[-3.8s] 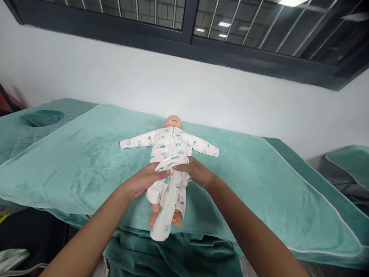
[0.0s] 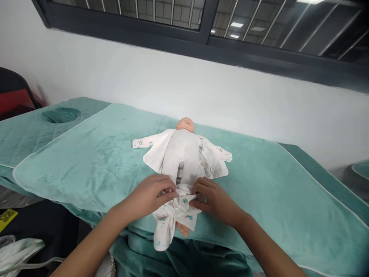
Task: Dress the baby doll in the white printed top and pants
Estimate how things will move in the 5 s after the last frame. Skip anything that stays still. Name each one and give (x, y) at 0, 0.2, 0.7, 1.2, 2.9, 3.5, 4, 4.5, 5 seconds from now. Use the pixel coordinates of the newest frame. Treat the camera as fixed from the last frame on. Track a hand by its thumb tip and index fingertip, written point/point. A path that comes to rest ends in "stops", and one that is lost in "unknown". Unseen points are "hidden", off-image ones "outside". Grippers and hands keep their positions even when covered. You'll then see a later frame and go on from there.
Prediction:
white printed baby pants: (174, 212) (177, 212) (177, 201) (177, 191) (179, 177) (180, 177) (180, 179) (181, 177) (183, 172)
left hand: (176, 195)/(174, 198) (184, 203)/(181, 199) (173, 173)/(161, 174) (174, 157)/(168, 159) (171, 152)/(164, 154) (167, 150)/(168, 146) (169, 146)/(169, 148) (170, 142)/(166, 146) (172, 135)/(169, 137)
right hand: (190, 204)/(196, 199) (192, 193)/(200, 195) (198, 178)/(206, 184) (201, 163)/(200, 162) (196, 154)/(192, 149) (199, 154)/(195, 148) (200, 147)/(197, 147) (196, 143)/(195, 146) (195, 134)/(194, 136)

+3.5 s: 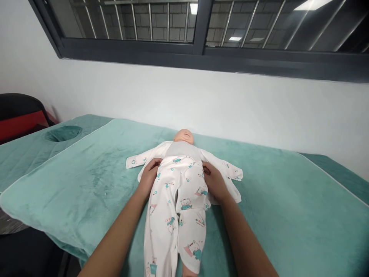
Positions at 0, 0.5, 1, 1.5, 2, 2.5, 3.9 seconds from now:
white printed baby pants: (178, 203) (177, 206) (178, 203) (182, 195) (180, 197) (180, 195) (187, 197)
left hand: (162, 168)/(164, 163) (165, 164)/(165, 165) (165, 159)/(161, 163) (169, 150)/(167, 152) (164, 155)/(164, 158) (163, 170)/(164, 171) (171, 170)/(175, 166)
right hand: (200, 171)/(196, 165) (201, 164)/(198, 164) (196, 159)/(195, 162) (195, 148)/(195, 150) (201, 162)/(201, 168) (197, 170)/(193, 169) (199, 170)/(197, 163)

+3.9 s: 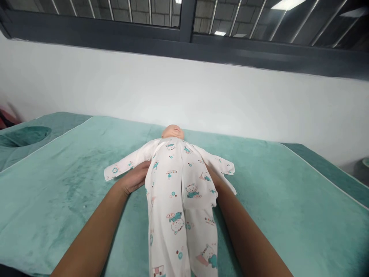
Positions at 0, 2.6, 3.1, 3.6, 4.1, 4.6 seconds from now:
white printed baby pants: (181, 199) hidden hidden (171, 193) stops

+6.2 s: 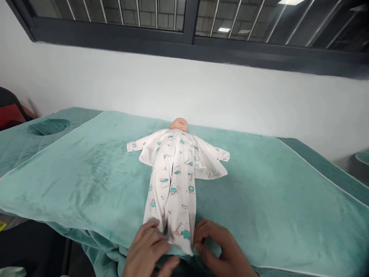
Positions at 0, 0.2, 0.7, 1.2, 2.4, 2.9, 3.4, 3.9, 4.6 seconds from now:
white printed baby pants: (172, 182) (172, 180) (185, 179) (186, 182) (181, 189) stops
white printed baby top: (179, 151) (179, 151) (179, 151) (179, 151) (177, 151) (178, 152) (181, 163) stops
left hand: (168, 250)/(171, 249) (146, 197)/(148, 188) (170, 169)/(174, 161) (162, 178)/(168, 176) (158, 157)/(157, 151) (181, 170)/(189, 171) (178, 127)/(181, 126) (181, 128)/(181, 134) (181, 127)/(181, 129)
right hand: (198, 243)/(198, 248) (201, 191)/(192, 182) unknown

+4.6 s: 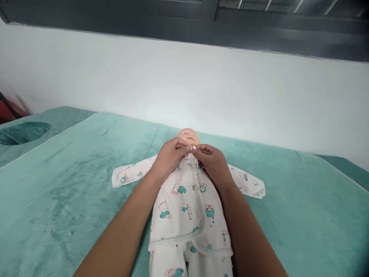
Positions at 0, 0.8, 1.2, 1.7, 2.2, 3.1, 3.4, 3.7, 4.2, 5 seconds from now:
left hand: (192, 147)/(191, 149) (192, 148)/(192, 151) (193, 152)/(195, 156) (195, 149)/(194, 151) (197, 149)/(193, 150) (192, 153)/(191, 146) (192, 154)/(190, 147) (190, 155)/(189, 147) (190, 156)/(188, 152) (190, 153)/(194, 150)
right hand: (192, 150)/(193, 153) (195, 154)/(193, 152) (197, 153)/(197, 158) (197, 152)/(196, 155) (196, 153)/(194, 151) (192, 158)/(193, 151) (194, 155)/(194, 153) (192, 156)/(194, 155) (193, 156)/(193, 155) (195, 152)/(194, 156)

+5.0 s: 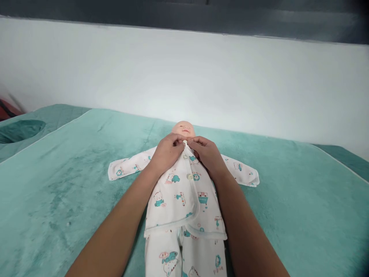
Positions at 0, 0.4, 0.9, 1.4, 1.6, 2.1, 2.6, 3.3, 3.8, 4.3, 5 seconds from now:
left hand: (184, 144)/(189, 142) (183, 141)/(189, 141) (180, 142)/(190, 143) (169, 147)/(179, 148) (182, 153)/(187, 158) (184, 154)/(183, 160) (186, 162)/(186, 162) (191, 154)/(191, 158) (193, 154)/(188, 159) stops
right hand: (190, 143)/(189, 147) (190, 145)/(186, 142) (192, 141)/(189, 141) (187, 148)/(193, 157) (190, 154)/(197, 167) (186, 166)/(190, 168) (192, 160)/(192, 165) (195, 151)/(197, 159) stops

